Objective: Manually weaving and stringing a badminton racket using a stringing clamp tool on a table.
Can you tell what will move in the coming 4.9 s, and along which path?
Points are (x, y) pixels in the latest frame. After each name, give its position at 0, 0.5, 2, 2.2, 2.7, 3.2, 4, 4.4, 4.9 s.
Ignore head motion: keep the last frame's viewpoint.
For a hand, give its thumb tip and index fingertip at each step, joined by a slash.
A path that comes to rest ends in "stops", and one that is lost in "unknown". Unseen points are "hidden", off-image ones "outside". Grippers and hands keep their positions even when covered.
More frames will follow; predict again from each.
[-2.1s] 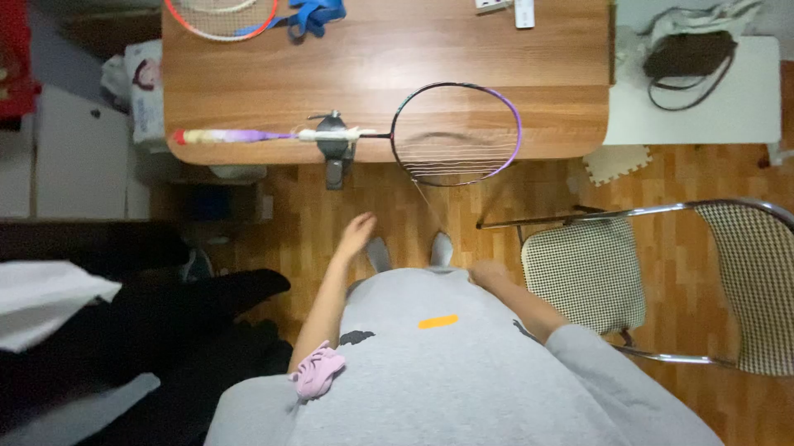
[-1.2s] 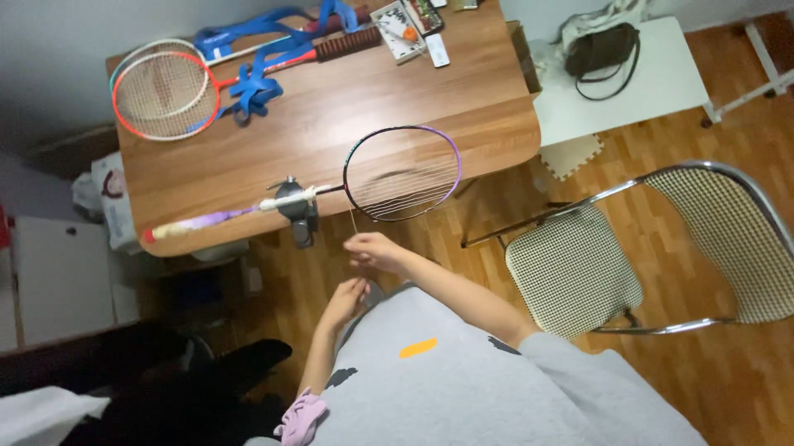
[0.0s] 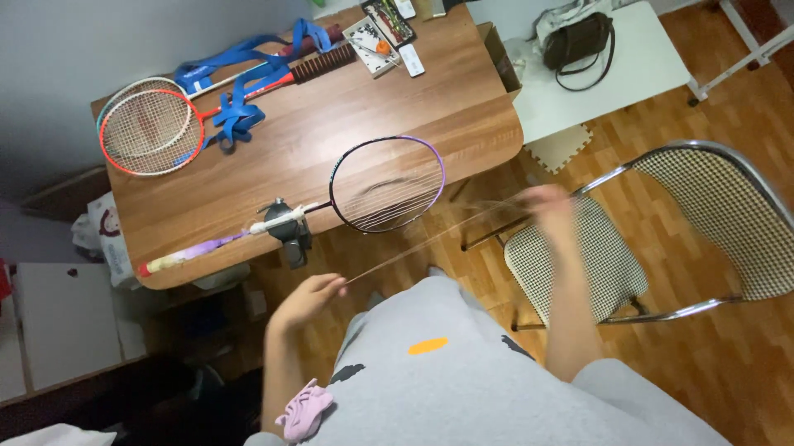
thin white racket string: (428, 242) (385, 258) (390, 282) (376, 254) (385, 259) (424, 236) (417, 235) (391, 270) (430, 235)
left hand: (343, 282)/(342, 298) (373, 272)/(376, 282) (354, 280)/(359, 286) (388, 272)/(395, 273) (331, 290)/(337, 297) (347, 281)/(353, 288) (333, 276)/(339, 286) (346, 287)/(350, 298) (332, 280)/(336, 292)
right hand: (539, 198)/(526, 197) (377, 288)/(364, 237) (468, 215)/(462, 187) (401, 276)/(389, 262) (538, 234)/(524, 221) (522, 211)/(510, 204) (515, 203)/(500, 203) (504, 216)/(509, 200) (566, 185)/(557, 179)

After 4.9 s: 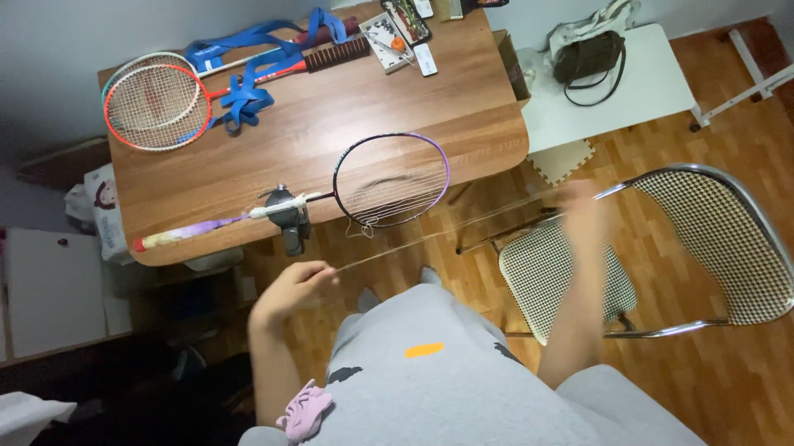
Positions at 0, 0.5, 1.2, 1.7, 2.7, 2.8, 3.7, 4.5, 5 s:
thin white racket string: (434, 235) (380, 245) (378, 246) (416, 257) (403, 277) (380, 250) (382, 248) (380, 275) (344, 255)
left hand: (333, 273)/(336, 285) (405, 270)/(405, 276) (393, 270)/(395, 277) (336, 271)/(335, 286) (391, 276)/(387, 289) (398, 279)/(398, 287) (396, 228)/(417, 234) (345, 234)/(356, 248) (345, 271)/(349, 282)
right hand: (574, 195)/(565, 189) (399, 281)/(390, 259) (394, 290)/(379, 251) (617, 193)/(616, 190) (424, 258)/(416, 225) (395, 292)/(385, 273) (409, 260)/(401, 252) (408, 275)/(409, 271) (348, 259)/(345, 257)

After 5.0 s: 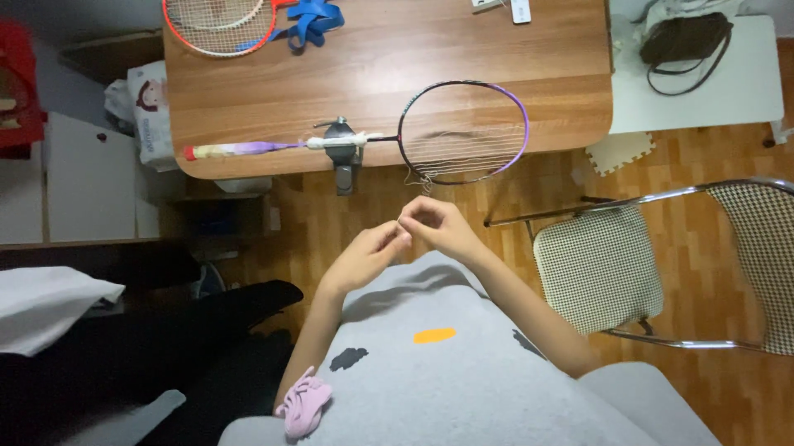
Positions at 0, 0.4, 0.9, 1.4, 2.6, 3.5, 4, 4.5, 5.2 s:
thin white racket string: (403, 217) (391, 230) (380, 215) (391, 175) (408, 158) (344, 218) (351, 213) (358, 217) (372, 194)
left hand: (404, 235)/(403, 246) (384, 233)/(385, 227) (377, 224)/(378, 219) (384, 185)/(387, 182) (401, 164)/(403, 161) (290, 295)/(298, 294) (299, 293)/(308, 292) (317, 293)/(328, 293) (342, 248)/(340, 256)
right hand: (406, 223)/(403, 219) (391, 240)/(390, 236) (381, 222)/(379, 215) (389, 135)/(385, 139) (388, 106)/(384, 115) (392, 113)/(389, 113) (391, 116)/(389, 118) (392, 121)/(390, 123) (395, 120)/(396, 124)

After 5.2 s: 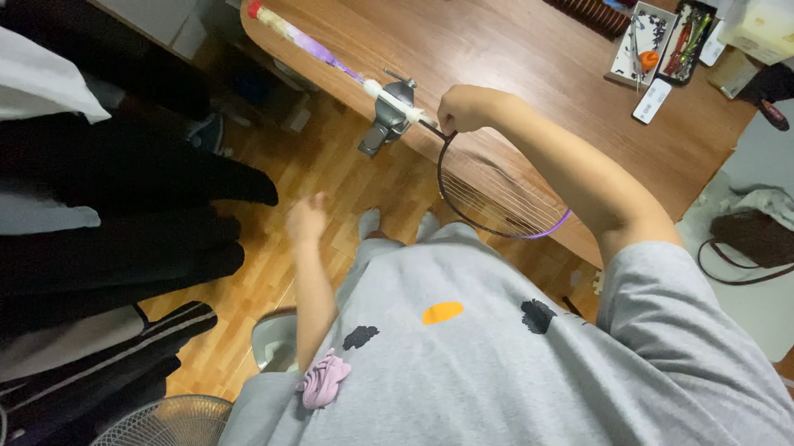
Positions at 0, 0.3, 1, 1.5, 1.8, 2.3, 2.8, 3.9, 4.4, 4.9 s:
thin white racket string: (378, 171) (428, 144) (432, 140) (438, 135) (438, 137) (446, 138) (463, 157) (539, 229) stops
left hand: (319, 194)/(312, 198) (423, 157)/(423, 145) (424, 139)/(427, 134) (433, 140)/(435, 133) (430, 143)/(432, 136) (452, 151)/(450, 146) (454, 161)/(452, 154) (539, 211)/(552, 215) (537, 224)/(538, 218) (537, 223)/(538, 223)
right hand: (449, 126)/(447, 130) (448, 125)/(447, 123) (448, 133)/(449, 129) (450, 134)/(448, 133) (451, 134)/(450, 131) (452, 136)/(450, 135) (499, 154)/(496, 143) (529, 246)/(540, 239) (532, 246)/(548, 233) (534, 246)/(550, 231)

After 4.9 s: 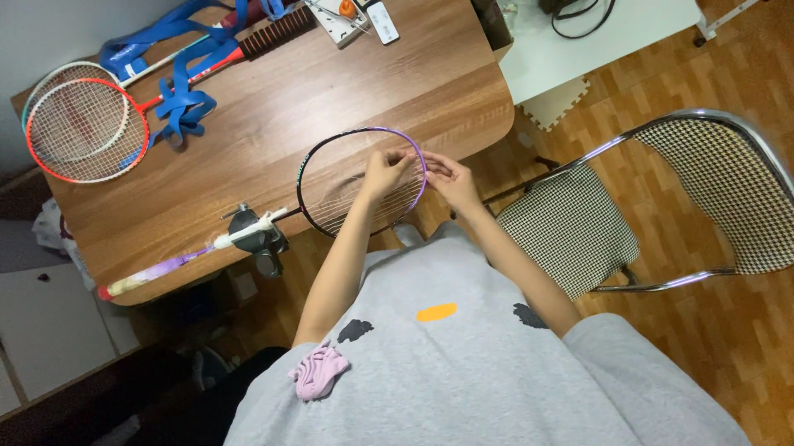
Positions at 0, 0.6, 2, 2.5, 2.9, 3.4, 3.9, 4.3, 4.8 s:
thin white racket string: (417, 160) (418, 159) (450, 178) (497, 145) (516, 199) (497, 163) (460, 205) (534, 194) (451, 210)
left hand: (413, 157)/(415, 154) (412, 156)/(413, 155) (470, 195)/(471, 201) (451, 212)/(460, 204) (444, 177)/(453, 174) (477, 269)/(486, 270) (481, 296)/(498, 300) (445, 172)/(460, 175) (480, 315)/(483, 324)
right hand: (426, 173)/(423, 152) (424, 172)/(421, 152) (533, 162)/(519, 168) (552, 161)/(564, 156) (680, 265)/(669, 258) (556, 208)/(558, 193) (533, 235)/(518, 227) (710, 274)/(698, 275) (492, 216)/(471, 222)

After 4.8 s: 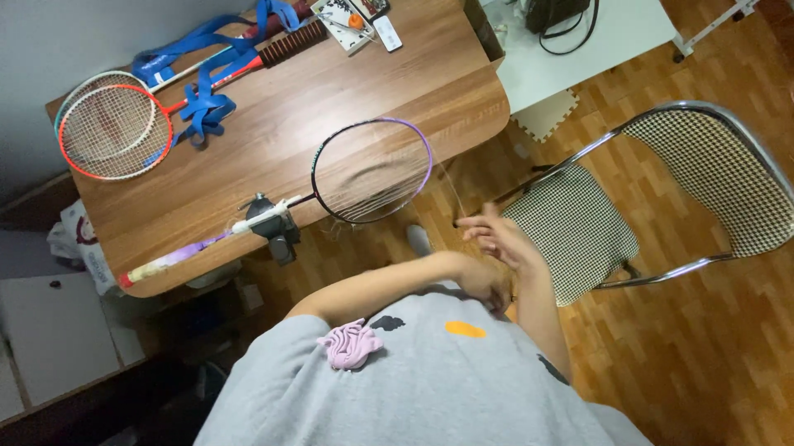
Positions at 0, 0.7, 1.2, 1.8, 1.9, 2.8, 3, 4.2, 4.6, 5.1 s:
thin white racket string: (459, 204) (476, 211) (555, 202) (527, 179) (551, 208) (490, 166) (460, 193) (495, 163) stops
left hand: (493, 302)/(496, 312) (495, 283)/(518, 293) (437, 151)/(449, 148) (474, 210)/(488, 212) (433, 162)/(451, 158) (458, 163)/(471, 166) (517, 304)/(528, 308) (311, 203)/(311, 212) (317, 203)/(312, 210) (302, 186)/(316, 217)
right hand: (499, 209)/(479, 218) (526, 242)/(510, 227) (726, 260)/(709, 265) (690, 214)/(664, 234) (750, 257)/(757, 250) (745, 234)/(712, 233) (490, 209)/(477, 203) (547, 163)/(540, 168) (552, 161)/(543, 165) (542, 167)/(537, 169)

